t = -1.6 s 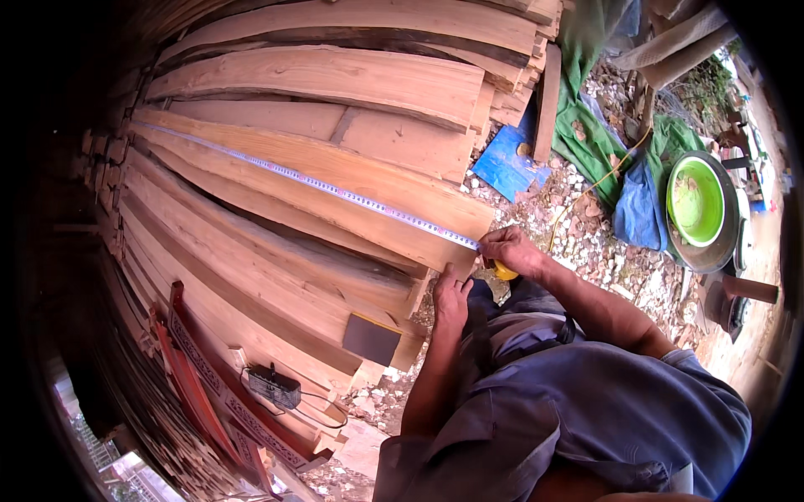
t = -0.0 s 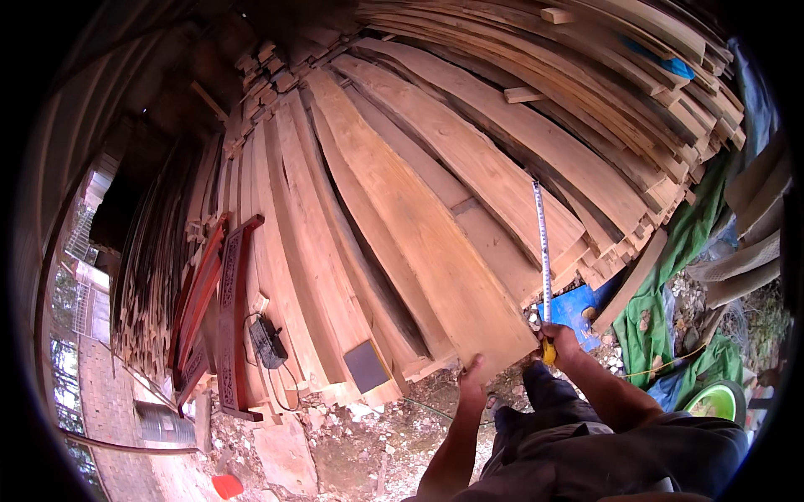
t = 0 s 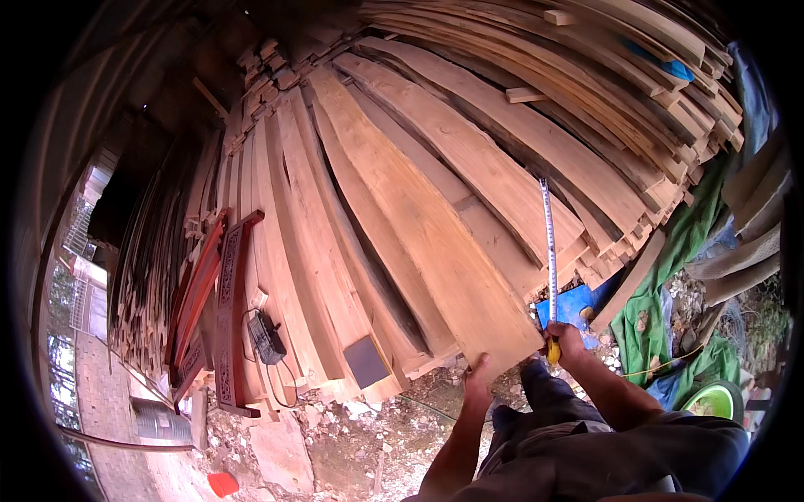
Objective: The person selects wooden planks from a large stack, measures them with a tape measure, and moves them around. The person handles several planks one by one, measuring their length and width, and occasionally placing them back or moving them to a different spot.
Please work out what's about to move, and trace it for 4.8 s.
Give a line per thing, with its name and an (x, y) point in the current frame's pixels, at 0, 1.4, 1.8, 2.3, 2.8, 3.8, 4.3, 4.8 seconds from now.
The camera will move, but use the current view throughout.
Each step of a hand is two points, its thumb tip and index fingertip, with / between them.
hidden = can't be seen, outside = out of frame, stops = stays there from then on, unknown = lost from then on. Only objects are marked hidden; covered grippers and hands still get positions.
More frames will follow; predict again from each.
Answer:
yellow tape measure: (553, 351) (521, 412) (519, 412) (522, 412) (581, 400) (633, 332) (609, 358) (612, 367)
thick yellowish wooden plank: (412, 216) (376, 268) (382, 267) (387, 254) (406, 242) (462, 217) (451, 232) (442, 225)
left hand: (492, 364)/(490, 354) (423, 414)/(441, 402) (436, 416)/(439, 406) (448, 412)/(444, 396) (490, 375)/(504, 358) (564, 317)/(539, 317) (510, 320)/(480, 325) (455, 240)/(417, 241)
right hand: (550, 326)/(548, 335) (511, 391)/(510, 400) (506, 394)/(504, 403) (509, 392)/(508, 403) (577, 367)/(570, 384) (631, 305)/(628, 317) (602, 335)/(600, 345) (617, 338)/(610, 350)

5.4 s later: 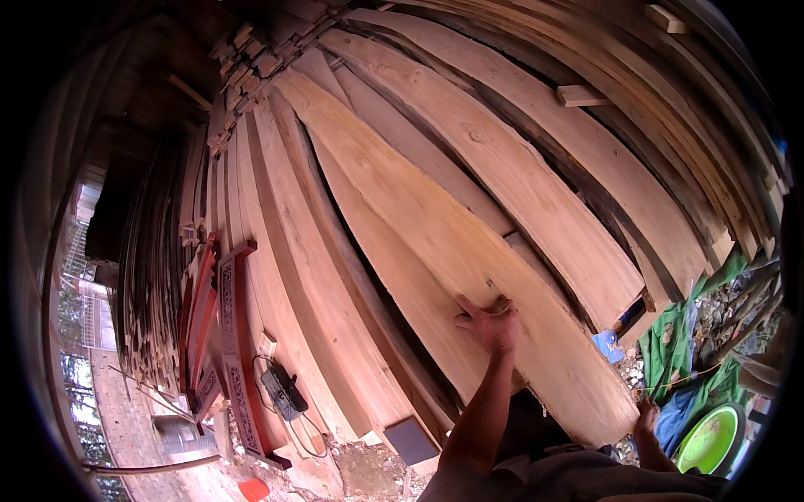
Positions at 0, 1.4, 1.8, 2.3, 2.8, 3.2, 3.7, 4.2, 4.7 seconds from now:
yellow tape measure: hidden (646, 406) (644, 406) (639, 404) (614, 434) (611, 464) hidden hidden outside
thick yellowish wooden plank: (446, 238) (460, 249) (469, 261) (486, 281) (489, 281) (515, 370) hidden hidden hidden
left hand: (505, 305)/(458, 300) (497, 300)/(459, 298) (493, 299)/(456, 298) (488, 301)/(454, 297) (547, 421)/(565, 417) (540, 469)/(556, 444) unknown
right hand: (644, 396)/(642, 399) (643, 394)/(642, 404) (643, 396)/(637, 405) (642, 397)/(630, 401) (623, 413)/(616, 405) (627, 444)/(611, 441) unknown

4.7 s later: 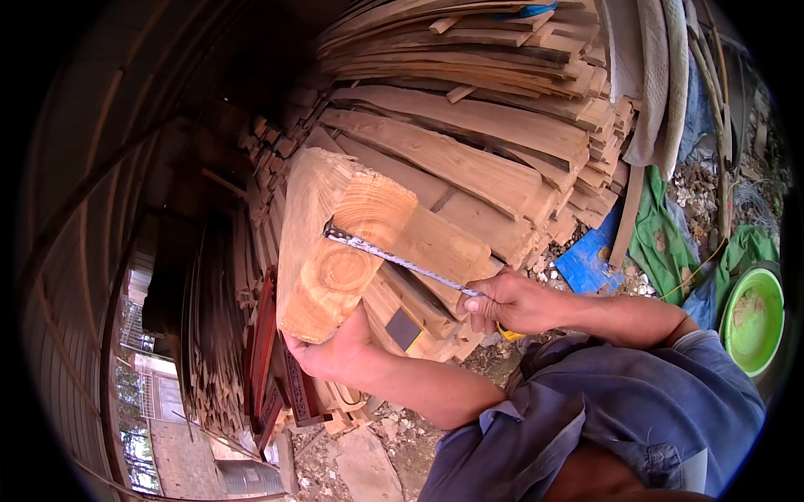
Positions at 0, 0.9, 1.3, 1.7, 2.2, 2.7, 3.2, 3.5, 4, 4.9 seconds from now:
yellow tape measure: (509, 330) (545, 305) (514, 318) (494, 326) (496, 320) (499, 314) (509, 310) (472, 277) (461, 267) (461, 265)
thick yellowish wooden plank: (320, 220) (340, 210) (324, 230) (325, 233) (332, 213) (337, 209) (321, 222) (345, 209) (354, 198) (354, 190)
left hand: (288, 319)/(296, 287) (294, 325)/(306, 294) (304, 330)/(319, 294) (294, 336)/(304, 295) (300, 315)/(310, 280) (305, 306)/(311, 272) (308, 303)/(320, 264) (317, 293)/(323, 257) (314, 288)/(328, 253) (316, 278)/(329, 242)
right hand: (467, 302)/(477, 316) (584, 281)/(492, 292) (661, 355)/(544, 359) (496, 273)/(466, 300) (453, 279)/(466, 302) (455, 274)/(467, 295) (506, 276)/(500, 289) (457, 242)/(453, 257) (448, 224)/(441, 243) (453, 219)/(441, 227)

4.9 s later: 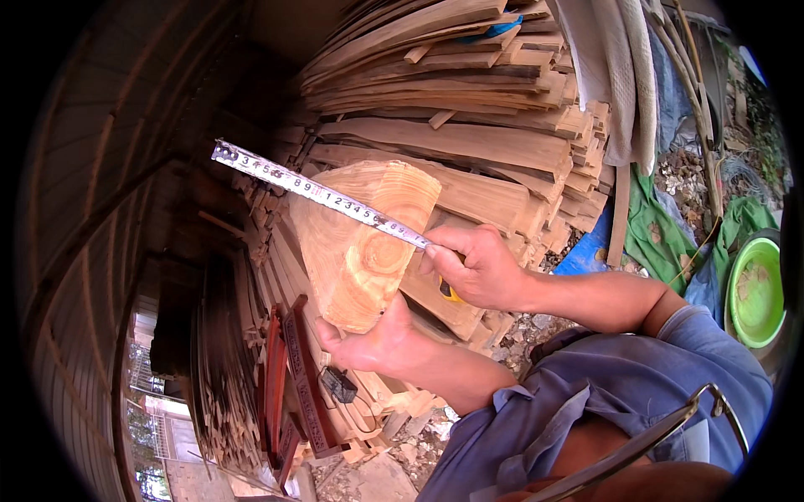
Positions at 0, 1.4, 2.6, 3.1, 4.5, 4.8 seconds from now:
yellow tape measure: (450, 291) (544, 281) (579, 319) (576, 321) (571, 316) (566, 314)
thick yellowish wooden plank: (345, 232) (399, 257) (424, 273) (419, 270) (407, 265) (411, 263)
left hand: (319, 316)/(328, 282) (425, 344)/(427, 320) (435, 285)/(411, 294) (426, 277)/(406, 292) (504, 356)/(504, 359) (521, 354)/(524, 348)
right hand: (437, 251)/(428, 258) (533, 247)/(526, 257) (575, 306)/(574, 314) (574, 308)/(570, 318) (565, 308)/(564, 316) (560, 312)/(560, 318)

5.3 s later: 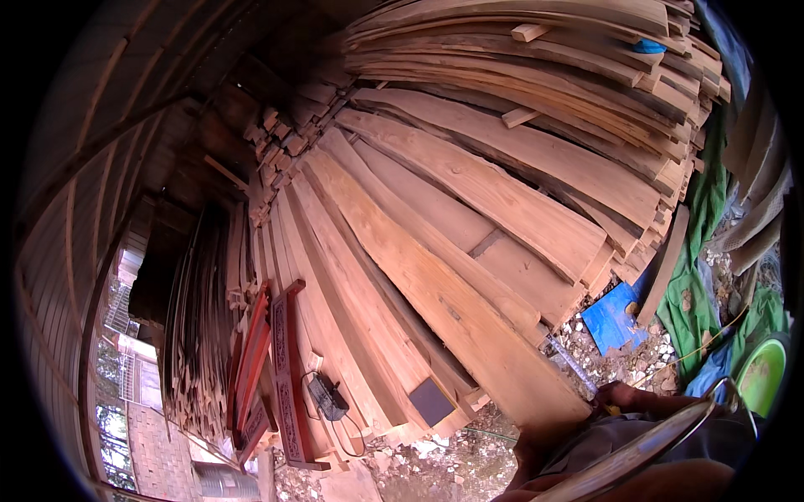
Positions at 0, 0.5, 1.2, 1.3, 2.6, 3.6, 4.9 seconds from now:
yellow tape measure: (609, 407) (586, 396) (602, 378) (600, 382) (623, 400) (630, 199) (632, 192)
thick yellowish wooden plank: (440, 295) (426, 291) (434, 282) (411, 268) stops
pinkish wavy-edged wooden plank: (477, 186) (477, 186) (477, 186) (477, 186) (477, 186) (477, 186) (465, 199)
left hand: (528, 419)/(542, 413) (516, 416)/(528, 413) (503, 408)/(505, 404) (484, 387)/(487, 370) unknown
right hand: (599, 406)/(593, 404) (586, 401)/(583, 398) (593, 389)/(599, 385) (593, 393)/(597, 389) (620, 400)/(619, 398) (628, 205)/(629, 189) (562, 270)/(559, 268)

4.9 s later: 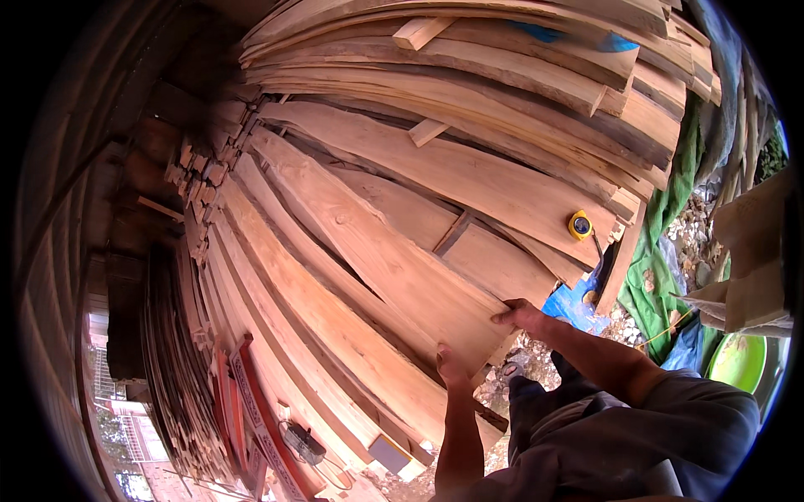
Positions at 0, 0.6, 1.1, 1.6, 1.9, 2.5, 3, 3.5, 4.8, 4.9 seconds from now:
pinkish wavy-edged wooden plank: (377, 257) (368, 249) (385, 261) (382, 256) (382, 254) (401, 228) (425, 242) (436, 249) (398, 229) (399, 228)
left hand: (447, 339)/(454, 337) (481, 335)/(450, 342) (450, 399)/(424, 403) (436, 389)/(416, 393) (435, 391)/(418, 396) (436, 393)/(418, 398) (438, 392)/(416, 397) (434, 392)/(414, 397) (440, 391)/(424, 395) (440, 391)/(422, 394)
right hand: (501, 316)/(500, 305) (549, 367)/(539, 333) (552, 351)/(555, 347) (537, 345)/(529, 351) (534, 347)/(523, 348) (591, 341)/(589, 329) (591, 337)/(601, 318) (589, 339)/(596, 319) (598, 336)/(601, 321) (599, 334)/(600, 321)

